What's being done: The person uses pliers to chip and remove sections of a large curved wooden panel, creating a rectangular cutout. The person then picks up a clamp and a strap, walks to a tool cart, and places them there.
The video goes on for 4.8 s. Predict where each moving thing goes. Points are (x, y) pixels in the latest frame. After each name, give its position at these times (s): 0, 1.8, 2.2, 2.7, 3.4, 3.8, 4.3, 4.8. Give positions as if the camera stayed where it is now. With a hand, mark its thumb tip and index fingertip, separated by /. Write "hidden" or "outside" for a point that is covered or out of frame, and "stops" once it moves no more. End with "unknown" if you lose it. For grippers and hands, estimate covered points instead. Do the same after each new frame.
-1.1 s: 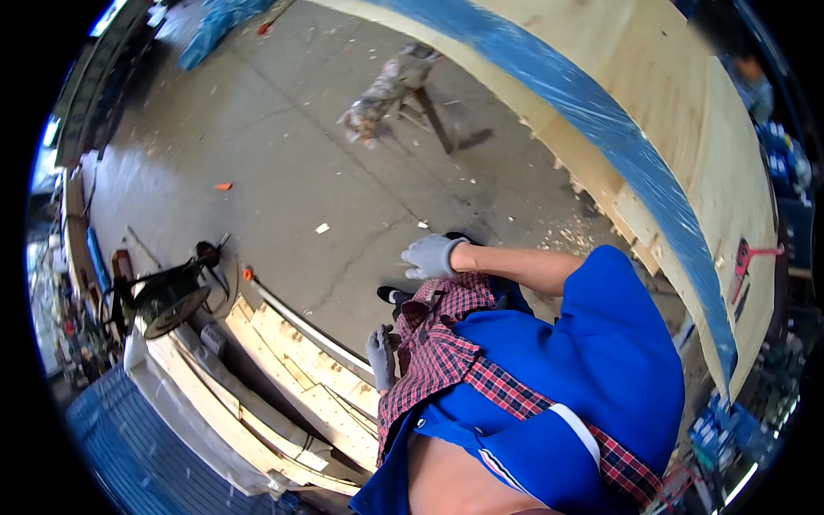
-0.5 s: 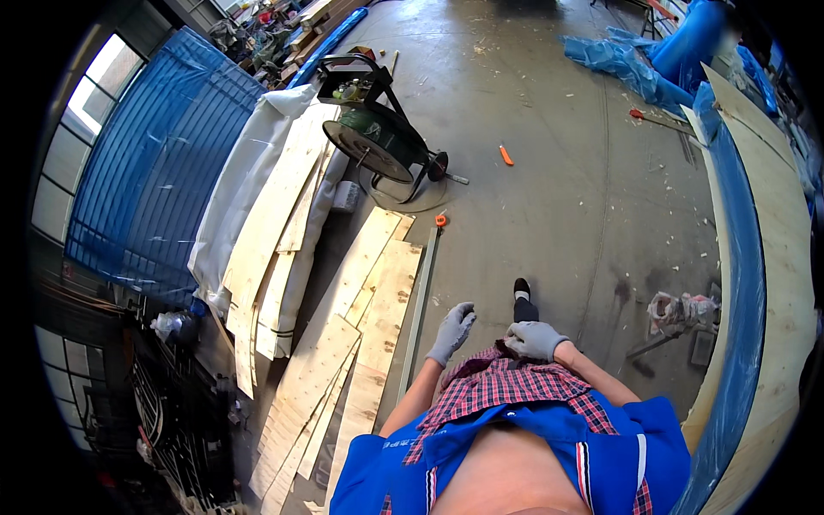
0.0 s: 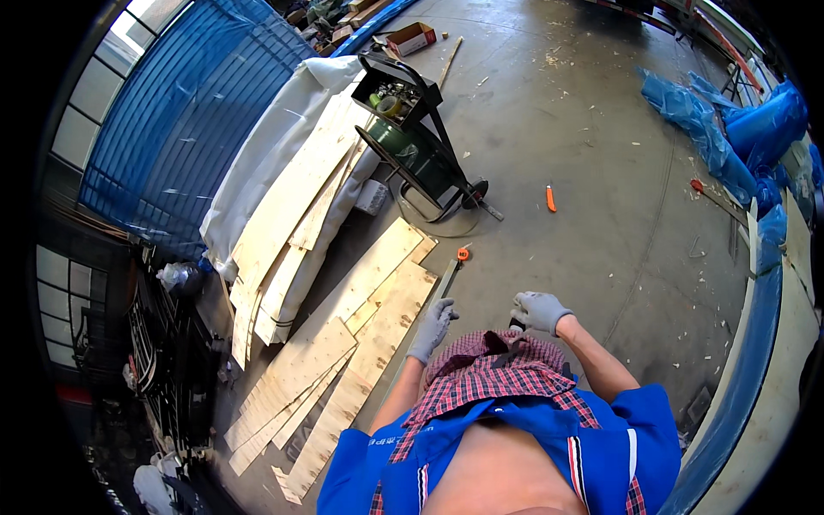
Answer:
green plastic strap: (444, 234) (486, 235) (484, 225) (475, 205) (445, 148) (390, 124) (375, 119) (392, 133)
left hand: (450, 308)/(452, 302) (478, 224)/(479, 231) (487, 202)/(495, 202) (477, 194)/(484, 190) (441, 78)/(425, 75) (405, 71)/(393, 81) (387, 74)/(392, 85) (395, 76)/(410, 90)
right hand: (515, 312)/(520, 303) (488, 216)/(487, 219) (497, 214)/(495, 221) (520, 144)/(525, 153) (422, 35)/(408, 33) (365, 60)/(359, 66) (374, 66)/(369, 68) (375, 66)/(368, 70)

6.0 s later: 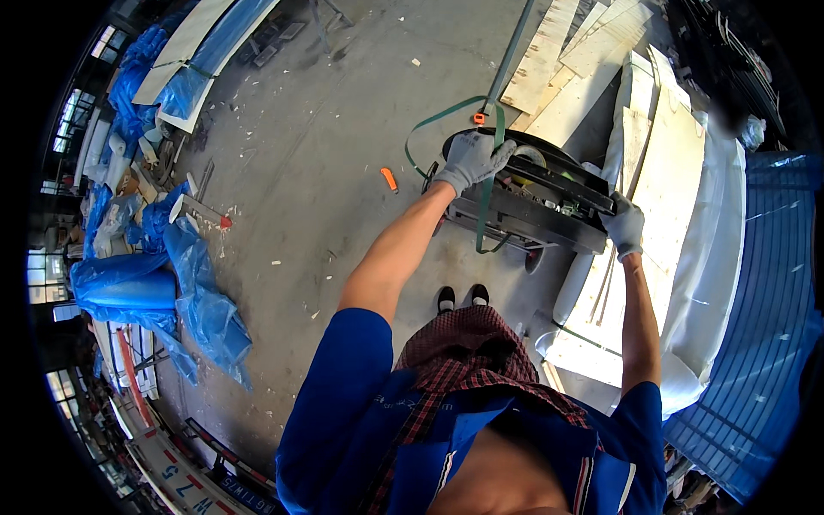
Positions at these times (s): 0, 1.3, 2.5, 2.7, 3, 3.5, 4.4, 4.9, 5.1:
black strapping dispenser cart with green reel: (524, 196) (515, 218) (507, 242) (502, 230) (490, 228) (487, 232) (494, 232) (422, 187) (388, 178)
green plastic strap: (498, 129) (465, 194) (490, 281) (481, 283) (471, 286) (462, 270) (513, 285) (438, 224) (399, 216)
left hand: (514, 146)/(492, 156) (487, 201)/(466, 211) (535, 307)/(524, 315) (534, 291)/(527, 295) (516, 275)/(511, 279) (509, 264)/(507, 275) (561, 290)/(553, 297) (492, 221)/(490, 231) (442, 207)/(444, 219)
right hand: (600, 208)/(606, 197) (591, 214)/(594, 198) (609, 238)/(617, 239) (594, 201)/(603, 200) (561, 169)/(571, 163) (563, 160)/(563, 156) (595, 194)/(595, 189) (514, 132)/(511, 127) (471, 121)/(468, 117)

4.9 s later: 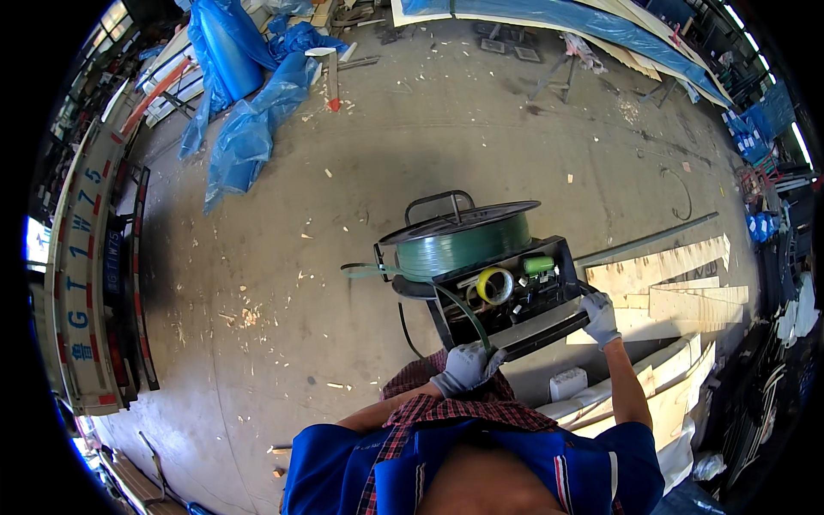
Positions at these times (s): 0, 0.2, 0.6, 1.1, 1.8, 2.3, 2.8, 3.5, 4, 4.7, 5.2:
black strapping dispenser cart with green reel: (483, 270) (471, 237) (437, 165) (409, 119) (407, 78) (386, 70) (374, 64) stops
green plastic strap: (469, 313) (453, 276) (398, 165) (357, 97) (388, 21) (422, 15) (419, 19) outside outside outside outside
left hand: (502, 355)/(492, 358) (485, 307)/(475, 314) (419, 185)/(409, 198) (358, 112)/(350, 120) (373, 29)/(371, 35) (410, 18)/(408, 24) (411, 20)/(412, 25) outside outside outside outside/(458, 1)
right hand: (580, 313)/(582, 308) (565, 274)/(567, 269) (511, 187)/(510, 180) (421, 144)/(424, 141) (366, 78)/(371, 79) (344, 45)/(345, 50) (337, 32)/(343, 37) (310, 55)/(311, 59) (282, 108)/(285, 113) (314, 169)/(317, 175) (412, 81)/(436, 80)

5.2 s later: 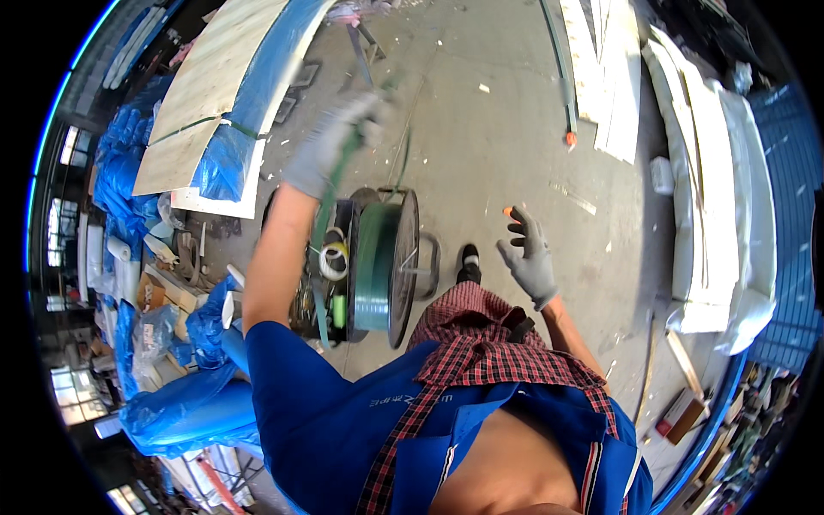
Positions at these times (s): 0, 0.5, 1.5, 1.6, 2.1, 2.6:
green plastic strap: (345, 161) (456, 101) outside outside outside outside
left hand: (375, 99)/(393, 105) (466, 72)/(477, 84) (467, 55)/(468, 65) (460, 46)/(461, 58) (438, 46)/(436, 61) (434, 39)/(432, 51)
right hand: (504, 243)/(519, 211) (482, 74)/(484, 68) outside outside outside outside

